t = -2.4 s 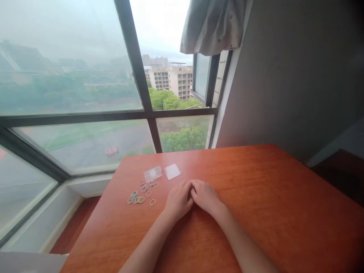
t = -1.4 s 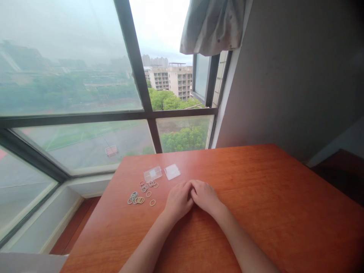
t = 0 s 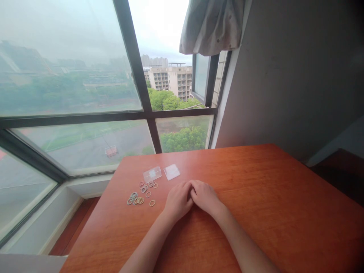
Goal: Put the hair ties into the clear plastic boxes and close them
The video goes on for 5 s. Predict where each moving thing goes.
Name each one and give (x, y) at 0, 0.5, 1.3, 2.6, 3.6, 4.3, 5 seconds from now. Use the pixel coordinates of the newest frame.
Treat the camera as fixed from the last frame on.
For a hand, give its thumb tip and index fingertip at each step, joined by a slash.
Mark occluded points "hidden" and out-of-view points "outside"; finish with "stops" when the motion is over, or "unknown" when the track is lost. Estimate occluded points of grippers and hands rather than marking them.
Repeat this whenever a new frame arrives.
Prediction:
clear plastic box: (152, 174) (152, 174) (155, 175) (164, 176) (171, 181) (175, 179) (176, 179)
clear plastic lid: (172, 172) (172, 172) (172, 172) (196, 175) (192, 182) (190, 176) (190, 177)
pile of hair ties: (141, 195) (141, 195) (151, 196) (173, 202) stops
left hand: (192, 196)/(194, 192) (184, 193)/(188, 192) (156, 177)/(156, 171) (165, 179)/(162, 170) (171, 183)/(169, 179) (174, 183)/(173, 177) (168, 183)/(165, 179)
right hand: (193, 189)/(190, 189) (193, 188)/(189, 189) (193, 188)/(189, 189) (200, 181)/(196, 181) (201, 182)/(196, 180) (196, 184)/(193, 186) (197, 184)/(193, 185)

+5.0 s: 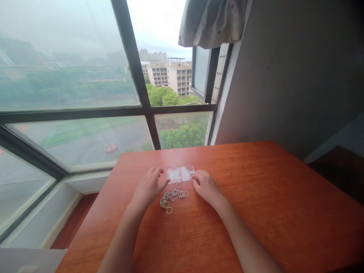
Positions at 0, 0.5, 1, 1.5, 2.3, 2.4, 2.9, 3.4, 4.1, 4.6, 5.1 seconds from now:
pile of hair ties: (172, 199) (176, 198) (180, 201) stops
left hand: (167, 180)/(164, 175) (169, 206)/(170, 199) (176, 203)/(178, 199) (170, 185)/(172, 181) (173, 186)/(175, 183) (174, 186)/(176, 183) (174, 186)/(176, 183) (172, 187)/(175, 183) (172, 184)/(173, 186) (170, 182)/(171, 183) (175, 183)/(176, 184)
right hand: (196, 180)/(192, 181) (194, 181)/(189, 181) (186, 193)/(182, 195) (192, 184)/(188, 180) (196, 182)/(193, 184) (196, 182)/(193, 184) (196, 182)/(193, 184) (191, 187)/(189, 189) (191, 197)/(187, 198) (191, 198)/(188, 199) (190, 188)/(189, 189)

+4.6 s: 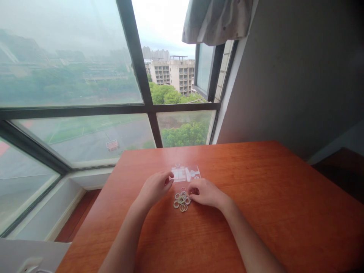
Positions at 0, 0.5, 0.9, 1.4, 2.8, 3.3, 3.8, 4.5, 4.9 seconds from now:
small pink hair tie: (189, 193) (188, 187) (187, 182) (170, 170) hidden hidden hidden hidden hidden
small hair tie: hidden hidden hidden hidden hidden (187, 192) (188, 178) (188, 179) (182, 177)
left hand: (171, 180)/(172, 181) (176, 181)/(177, 182) (184, 182)/(185, 184) (169, 168)/(169, 169) (170, 171)/(171, 167) (171, 171)/(173, 169) (185, 180)/(186, 182) (185, 181)/(187, 184) (181, 178)/(182, 180)
right hand: (193, 196)/(189, 197) (191, 186)/(190, 187) (190, 182)/(190, 183) (191, 182)/(190, 184) (191, 201)/(188, 202) (190, 195)/(187, 198) (193, 179)/(190, 180) stops

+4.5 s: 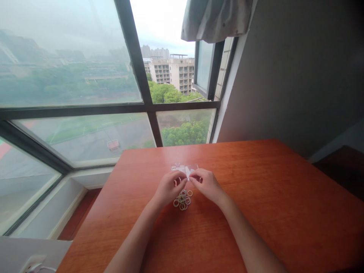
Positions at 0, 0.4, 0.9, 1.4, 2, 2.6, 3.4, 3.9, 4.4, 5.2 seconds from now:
small hair tie: (188, 178) (182, 176) (172, 169) hidden hidden hidden hidden hidden hidden hidden
small hair tie: hidden hidden hidden hidden (188, 201) (188, 179) (172, 169) hidden hidden hidden
small hair tie: hidden hidden hidden hidden hidden hidden hidden hidden (187, 199) (188, 179)
left hand: (185, 180)/(187, 183) (181, 177)/(182, 179) (172, 169)/(172, 170) (172, 170)/(172, 170) (171, 169)/(172, 170) (187, 180)/(189, 181) (171, 169)/(171, 169) (169, 170)/(171, 168) (169, 170)/(170, 168) (187, 180)/(188, 181)
right hand: (191, 179)/(189, 180) (191, 179)/(189, 180) (191, 183)/(189, 185) (192, 197)/(188, 198) (193, 202)/(190, 203) (191, 180)/(191, 181) (192, 184)/(190, 183) (192, 194)/(188, 196) (190, 202)/(189, 200) (191, 179)/(191, 181)

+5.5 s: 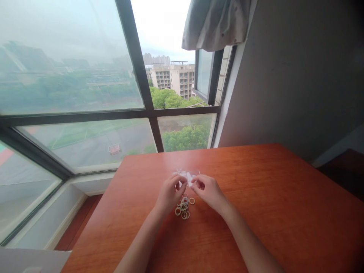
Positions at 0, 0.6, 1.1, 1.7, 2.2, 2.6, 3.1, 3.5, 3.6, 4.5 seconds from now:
small hair tie: (187, 183) (172, 175) hidden hidden hidden hidden hidden hidden hidden hidden
small pale hair tie: hidden hidden (186, 215) (187, 217) (190, 197) (191, 184) (191, 185) (188, 184) (184, 182) (173, 175)
left hand: (185, 184)/(187, 186) (173, 174)/(173, 174) (171, 175)/(172, 174) (172, 175)/(173, 175) (172, 176)/(173, 175) (187, 186)/(188, 188) (188, 187)/(189, 189) (186, 185)/(187, 188) (183, 183)/(184, 185) (171, 176)/(172, 175)
right hand: (193, 186)/(192, 184) (194, 190)/(191, 190) (192, 212)/(190, 213) (194, 215)/(191, 216) (193, 198)/(192, 200) (195, 185)/(195, 186) (195, 185)/(195, 186) (195, 185)/(194, 186) (195, 185)/(194, 186) (191, 196)/(189, 198)

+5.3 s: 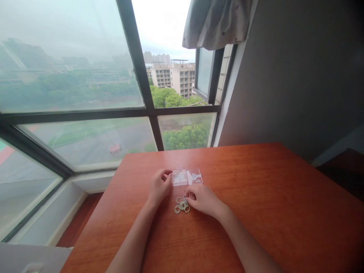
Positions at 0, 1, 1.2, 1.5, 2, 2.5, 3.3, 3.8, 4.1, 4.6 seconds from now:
small hair tie: (185, 197) (184, 180) (174, 172) (173, 172) hidden hidden hidden hidden hidden hidden
left hand: (172, 175)/(172, 174) (184, 181)/(184, 182) (173, 172)/(173, 174) (173, 171)/(172, 173) (172, 172)/(172, 173) (173, 173)/(174, 174) stops
right hand: (190, 198)/(186, 200) (193, 184)/(191, 184) (193, 184)/(191, 185) (193, 185)/(191, 185) (195, 186)/(193, 187) (193, 198)/(190, 198) (191, 196)/(188, 196) (189, 198)/(184, 199) (188, 201)/(185, 199) (191, 200)/(185, 199)

